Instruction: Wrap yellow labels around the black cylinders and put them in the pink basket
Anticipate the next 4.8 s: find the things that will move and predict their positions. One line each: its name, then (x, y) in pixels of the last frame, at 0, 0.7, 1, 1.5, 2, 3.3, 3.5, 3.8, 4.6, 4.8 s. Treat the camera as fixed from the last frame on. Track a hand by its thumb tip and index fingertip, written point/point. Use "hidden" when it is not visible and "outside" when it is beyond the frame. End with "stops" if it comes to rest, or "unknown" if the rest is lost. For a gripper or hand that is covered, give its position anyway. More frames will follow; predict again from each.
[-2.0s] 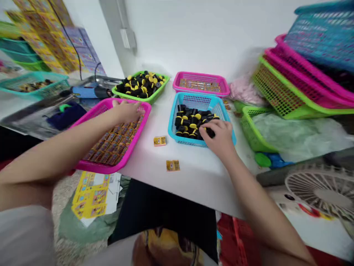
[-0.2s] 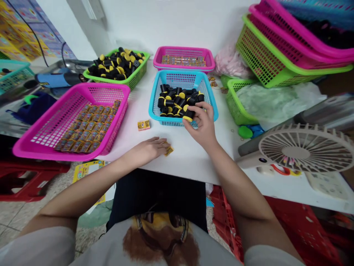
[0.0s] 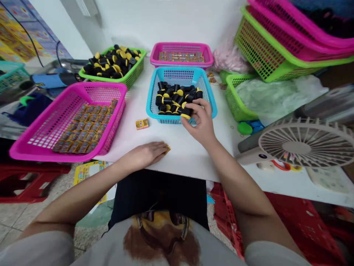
black cylinder with yellow cap: (188, 112) (186, 113) (190, 111) (202, 105) (195, 118) (182, 119) (176, 112) (175, 119) (173, 129) (175, 129)
yellow printed label: (168, 149) (158, 155) (166, 124) (182, 123) (187, 126) (176, 122) (171, 119) hidden hidden hidden
left hand: (162, 155)/(168, 149) (148, 162)/(159, 159) (167, 127)/(168, 118) (180, 123)/(182, 109) (181, 125)/(182, 103) (181, 125)/(179, 107) (180, 122)/(170, 95) (184, 125)/(165, 95) (185, 139)/(183, 109) (184, 139)/(181, 105)
right hand: (181, 119)/(183, 107) (181, 119)/(182, 108) (184, 117)/(188, 102) (198, 110)/(206, 94) (194, 114)/(198, 112) (184, 118)/(191, 122) (178, 127)/(179, 112) (173, 132)/(172, 115) (171, 140)/(171, 129) (173, 139)/(172, 132)

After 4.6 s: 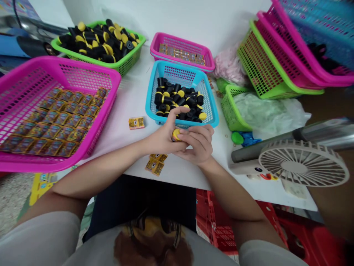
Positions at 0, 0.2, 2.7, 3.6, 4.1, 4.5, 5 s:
black cylinder with yellow cap: hidden hidden hidden (196, 113) (195, 115) (195, 125) (192, 128)
yellow printed label: hidden hidden (154, 174) (167, 134) (179, 129) (180, 129) (181, 131)
left hand: (190, 148)/(191, 114) (189, 148)/(190, 110) (147, 183)/(153, 177) (167, 138)/(172, 136) (178, 128)/(182, 108) (177, 130)/(183, 107) (182, 133)/(182, 103)

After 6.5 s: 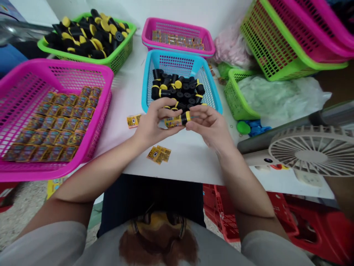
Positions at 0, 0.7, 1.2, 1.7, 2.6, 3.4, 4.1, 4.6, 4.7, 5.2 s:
black cylinder with yellow cap: (184, 118) (181, 120) (173, 129) (173, 132) (69, 78) hidden hidden hidden hidden hidden
black cylinder with yellow cap: hidden hidden hidden hidden hidden hidden (195, 95) (195, 108) (195, 108) (206, 104)
yellow printed label: hidden hidden hidden hidden (155, 155) (155, 155) (153, 160) (156, 153) (163, 144) (180, 130)
left hand: (184, 133)/(175, 103) (187, 133)/(175, 101) (185, 140)/(185, 106) (189, 141)/(185, 104) (90, 85)/(75, 78) (119, 109)/(111, 93) (144, 183)/(159, 172) (146, 166)/(158, 161) (157, 153)/(164, 149) (187, 134)/(187, 116)
right hand: (186, 126)/(188, 113) (179, 133)/(175, 116) (170, 138)/(168, 128) (173, 140)/(168, 134) (182, 125)/(179, 113) (174, 110)/(173, 103) (187, 101)/(193, 88) (190, 116)/(195, 101) (190, 116)/(197, 98) (201, 111)/(212, 93)

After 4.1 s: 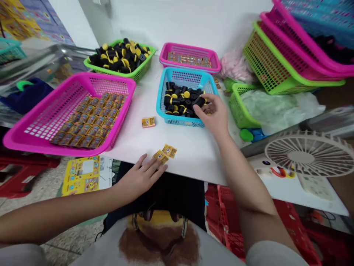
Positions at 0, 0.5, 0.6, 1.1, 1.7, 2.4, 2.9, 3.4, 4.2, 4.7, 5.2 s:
black cylinder with yellow cap: (201, 102) (200, 112) (201, 112) (210, 109) (201, 120) (196, 120) (193, 124) (192, 128) (186, 126) (182, 133) (181, 131)
yellow printed label: (160, 157) (164, 149) (171, 142) (186, 131) (189, 130) (189, 128) (184, 129) (185, 131) (184, 131) hidden hidden
left hand: (152, 174)/(165, 166) (155, 158)/(166, 155) (166, 147)/(172, 144) (193, 133)/(193, 119) (188, 132)/(188, 102) (189, 130)/(187, 103) (192, 134)/(182, 92) (189, 135)/(185, 98) (196, 136)/(196, 114) (195, 142)/(198, 119) (194, 136)/(186, 110)
right hand: (194, 106)/(200, 97) (195, 118)/(201, 107) (196, 118)/(202, 104) (205, 114)/(215, 101) (211, 114)/(202, 108) (199, 120)/(199, 115) (190, 131)/(192, 118) (195, 131)/(189, 121) (185, 136)/(186, 122) (178, 144)/(182, 130) (179, 139)/(176, 134)

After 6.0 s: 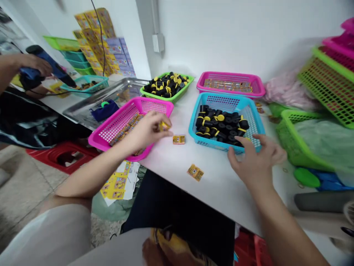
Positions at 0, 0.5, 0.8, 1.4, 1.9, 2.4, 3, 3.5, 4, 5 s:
black cylinder with yellow cap: hidden hidden hidden hidden (236, 124) (243, 138) (238, 147) (232, 151) (227, 151) (219, 152)
yellow printed label: (195, 172) (195, 172) (195, 172) (196, 178) (192, 168) (222, 151) (222, 149) (220, 149) (219, 149) (216, 157)
left hand: (173, 135)/(168, 128) (150, 115)/(145, 111) (160, 106)/(150, 109) (194, 193)/(197, 177) (185, 174)/(191, 173) (221, 151)/(214, 149) (217, 152)/(220, 145) (223, 157)/(234, 136) (221, 156)/(231, 137) (229, 162)/(223, 145)
right hand: (233, 149)/(236, 139) (223, 149)/(229, 143) (237, 135)/(236, 135) (220, 143)/(222, 138) (228, 129)/(231, 124) (234, 145)/(247, 130) (245, 149)/(243, 142) (227, 158)/(230, 146) (225, 158)/(226, 148) (210, 163)/(219, 149)

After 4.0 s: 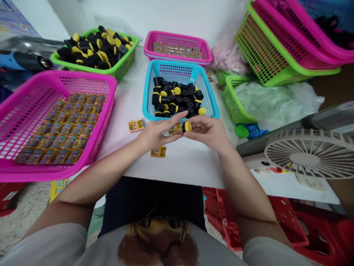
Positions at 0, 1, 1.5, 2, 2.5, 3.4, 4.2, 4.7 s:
black cylinder with yellow cap: (185, 128) (177, 132) (171, 133) (170, 137) (126, 140) hidden hidden hidden
yellow printed label: (176, 129) (175, 139) hidden hidden hidden hidden hidden hidden
yellow printed label: (159, 151) (159, 151) (159, 151) (159, 151) (159, 151) (159, 151) (154, 167) (157, 151)
left hand: (180, 135)/(186, 112) (187, 141)/(181, 123) (180, 140)/(173, 118) (182, 145)/(177, 121) (136, 148)/(128, 139) unknown
right hand: (183, 137)/(184, 125) (171, 146)/(176, 129) (170, 141)/(168, 131) (167, 146)/(166, 140) (172, 147)/(168, 156) (206, 107)/(201, 103) (189, 121)/(191, 113) (203, 86)/(200, 107)

